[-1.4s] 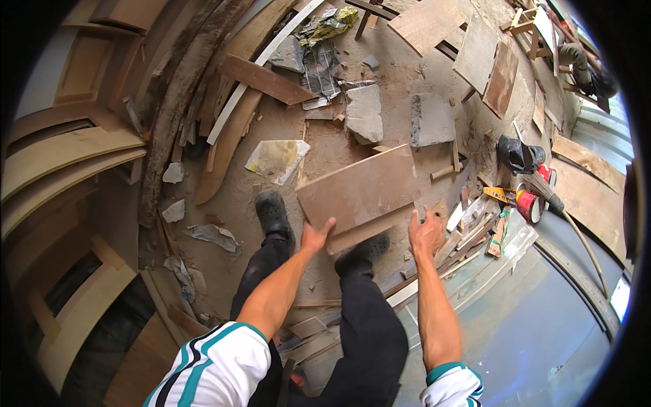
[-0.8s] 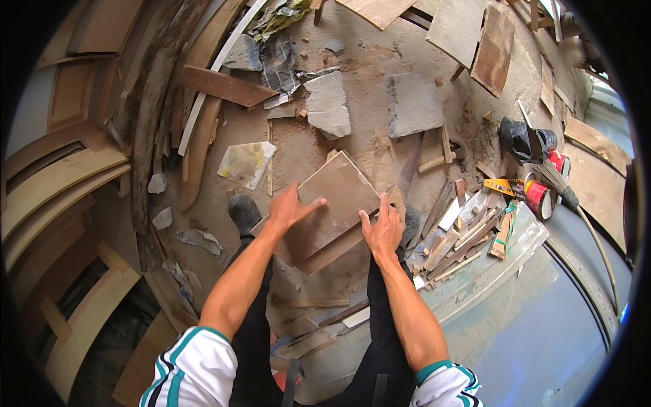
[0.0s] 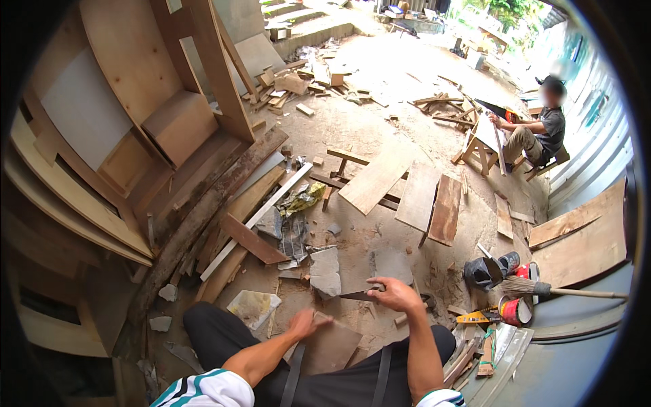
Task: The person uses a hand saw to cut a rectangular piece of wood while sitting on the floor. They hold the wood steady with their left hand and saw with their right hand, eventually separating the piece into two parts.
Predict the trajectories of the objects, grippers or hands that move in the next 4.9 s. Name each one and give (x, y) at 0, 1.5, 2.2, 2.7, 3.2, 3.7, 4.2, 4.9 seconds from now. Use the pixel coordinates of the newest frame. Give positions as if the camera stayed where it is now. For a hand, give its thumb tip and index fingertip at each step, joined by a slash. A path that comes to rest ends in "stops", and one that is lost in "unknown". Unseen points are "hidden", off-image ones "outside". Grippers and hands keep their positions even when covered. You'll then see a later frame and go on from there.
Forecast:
dark brown rectangular plywood board: (328, 348) (357, 256) (378, 258) (409, 295) (394, 297) (373, 274) (330, 270) (329, 271)
hand saw with wooden handle: (364, 294) (459, 315) (453, 326) (453, 331) (453, 331) (453, 331) hidden hidden
left hand: (331, 316)/(312, 316) (370, 199)/(348, 214) (379, 200)/(362, 216) (414, 234)/(395, 251) (411, 235)/(390, 250) (389, 225)/(364, 240) (350, 242)/(333, 241) (326, 208)/(317, 221)
right hand: (369, 293)/(371, 282) (479, 307)/(476, 316) (461, 344)/(463, 346) (476, 317)/(485, 312) (460, 299)/(458, 289) (443, 274)/(443, 271) (395, 281)/(395, 279) (381, 277)/(385, 275)

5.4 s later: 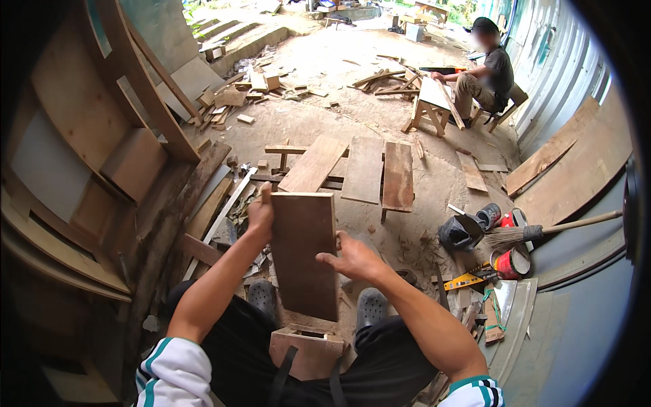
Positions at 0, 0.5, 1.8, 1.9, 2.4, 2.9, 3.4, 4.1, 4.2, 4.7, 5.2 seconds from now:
dark brown rectangular plywood board: (304, 254) (371, 223) (399, 218) (399, 225) (398, 233) (391, 248) (371, 276) (330, 270) (327, 273) (319, 255) (270, 251)
light tan plywood board: (313, 165) (313, 165) (313, 165) (313, 165) (287, 217) (289, 219) (294, 214) (297, 209) (295, 209) (278, 211) (300, 214)
pale grey plywood board: (363, 170) (363, 170) (363, 170) (363, 170) (342, 203) (344, 204) stops
reddish-brown weathered plank: (398, 176) (398, 176) (398, 176) (398, 176) (373, 189) (374, 186) (385, 199) stops
low wooden trestle frame: (337, 169) (337, 169) (324, 188) (324, 194) (314, 213) (314, 216) (301, 217) stops
left hand: (261, 183)/(275, 200) (301, 193)/(288, 189) (271, 231)/(271, 212) (269, 236)/(270, 217) (258, 256)/(260, 238) (283, 227)/(271, 230) (296, 229)/(278, 233) (304, 238)/(282, 229) (301, 238)/(279, 227) (294, 270)/(309, 271) (251, 256)/(254, 269)
right hand: (316, 255)/(336, 237) (401, 231)/(399, 220) (423, 219)/(426, 205) (423, 223)/(426, 209) (422, 228)/(427, 213) (418, 256)/(422, 241) (405, 292)/(408, 274) (362, 282)/(364, 263) (360, 284)/(362, 266) (334, 236)/(342, 224) (327, 253)/(337, 259)

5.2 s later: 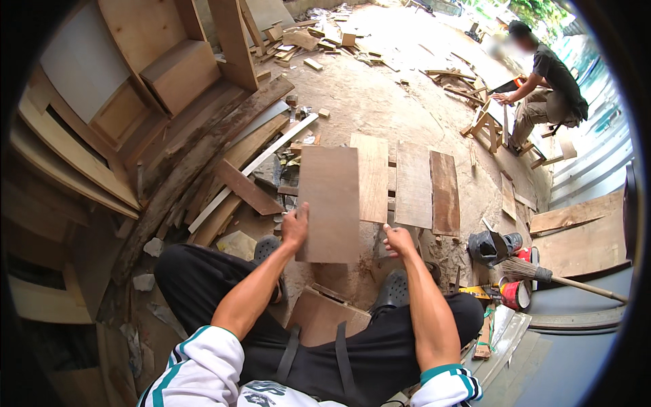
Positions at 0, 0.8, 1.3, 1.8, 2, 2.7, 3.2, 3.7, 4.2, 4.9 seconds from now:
dark brown rectangular plywood board: (329, 205) (313, 180) (315, 181) (313, 180) (312, 179) (313, 179) stops
left hand: (308, 204)/(303, 218) (296, 174)/(284, 175) (295, 185)/(272, 187) (299, 189)/(276, 192) (298, 190)/(274, 191) (299, 188)/(277, 191) (299, 186)/(276, 191) (299, 185)/(274, 190) (329, 214)/(311, 180) unknown
right hand: (383, 225)/(386, 233) (374, 219)/(368, 225) (373, 218)/(367, 221) (371, 219)/(366, 222) (371, 218)/(366, 222) (373, 219)/(367, 223) (372, 220)/(366, 224) (377, 217)/(369, 228) (408, 219)/(407, 224) (403, 226)/(407, 227)

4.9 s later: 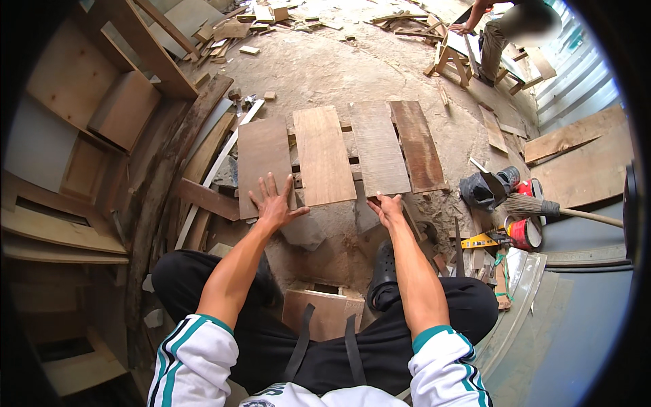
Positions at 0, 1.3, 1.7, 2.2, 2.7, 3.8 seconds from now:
right hand: (378, 191)/(384, 190) (368, 200)/(360, 178) (370, 202)/(360, 176) (378, 198)/(363, 174) (366, 188)/(360, 171) (395, 179)/(384, 176)

